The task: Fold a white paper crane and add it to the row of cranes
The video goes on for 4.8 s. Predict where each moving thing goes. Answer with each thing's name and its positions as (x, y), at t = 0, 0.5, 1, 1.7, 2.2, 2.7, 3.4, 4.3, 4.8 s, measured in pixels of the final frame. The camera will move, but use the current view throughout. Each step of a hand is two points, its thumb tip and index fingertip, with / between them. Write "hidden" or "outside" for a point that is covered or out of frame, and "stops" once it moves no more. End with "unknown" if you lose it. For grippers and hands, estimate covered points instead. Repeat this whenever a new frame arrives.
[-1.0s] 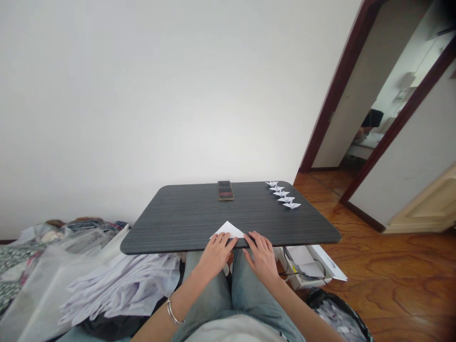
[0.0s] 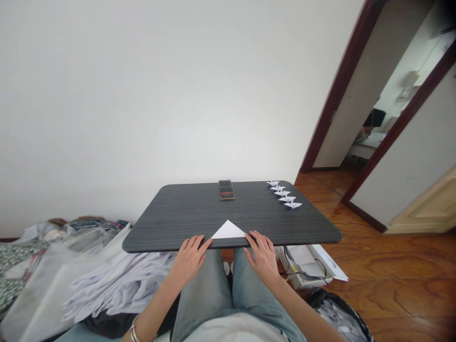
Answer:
white square paper sheet: (229, 231) (229, 230) (227, 228) (228, 231) (228, 239) (232, 244) (238, 242) (229, 240) (223, 239)
left hand: (202, 253)/(212, 240) (218, 250)/(224, 236) (239, 250)/(246, 236) (220, 257)/(225, 239) (212, 253)/(217, 245) (210, 252)/(216, 249) (211, 247)/(213, 256) (214, 249)/(207, 261) (221, 247)/(211, 243)
right hand: (248, 248)/(246, 235) (248, 247)/(246, 235) (248, 247)/(246, 235) (248, 247)/(246, 236) (250, 248)/(246, 245) (253, 241)/(247, 247) (251, 253)/(252, 264) (256, 249)/(258, 260) (253, 247)/(252, 259)

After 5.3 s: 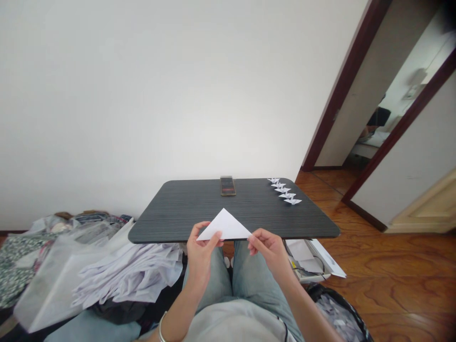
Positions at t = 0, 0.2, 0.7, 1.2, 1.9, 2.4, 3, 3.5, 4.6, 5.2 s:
white square paper sheet: (225, 226) (225, 226) (220, 227) (217, 233) (226, 226) (227, 222) (218, 228) (222, 226) (229, 223) (224, 222)
left hand: (221, 231)/(209, 225) (217, 230)/(206, 222) (241, 241)/(239, 236) (239, 240)/(237, 240) (210, 238)/(207, 247) (209, 236)/(216, 237) (243, 240)/(241, 244) (226, 237)/(223, 240) (210, 234)/(206, 243) (239, 243)/(238, 240)

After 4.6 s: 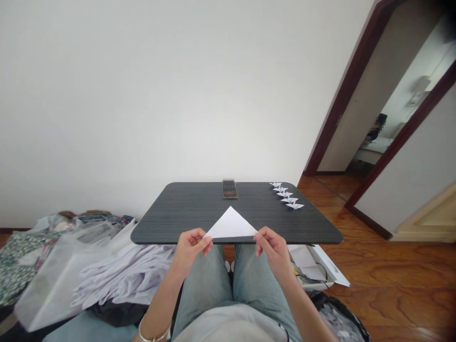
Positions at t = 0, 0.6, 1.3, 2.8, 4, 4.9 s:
left hand: (212, 236)/(209, 245) (241, 246)/(240, 243) (219, 233)/(217, 238) (220, 231)/(220, 221) (220, 235)/(227, 234) (227, 232)/(232, 238)
right hand: (257, 233)/(257, 242) (253, 236)/(252, 245) (255, 235)/(254, 246) (250, 236)/(249, 248) (247, 236)/(243, 243) (243, 244)/(244, 253)

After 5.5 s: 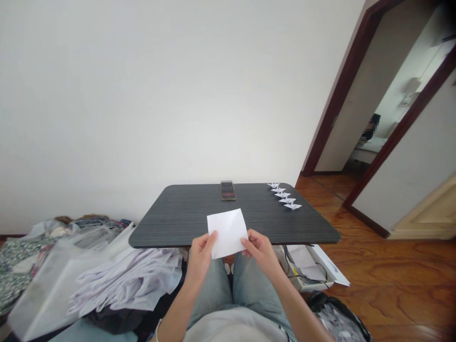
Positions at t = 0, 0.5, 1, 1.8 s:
white square paper sheet: (228, 233) (226, 243) (232, 236) (231, 243)
left hand: (218, 233)/(225, 238) (214, 231)/(210, 241) (213, 242)/(220, 236) (213, 242)/(217, 241)
right hand: (242, 238)/(245, 246) (242, 239)/(248, 249) (248, 233)/(250, 243) (245, 256)/(242, 240)

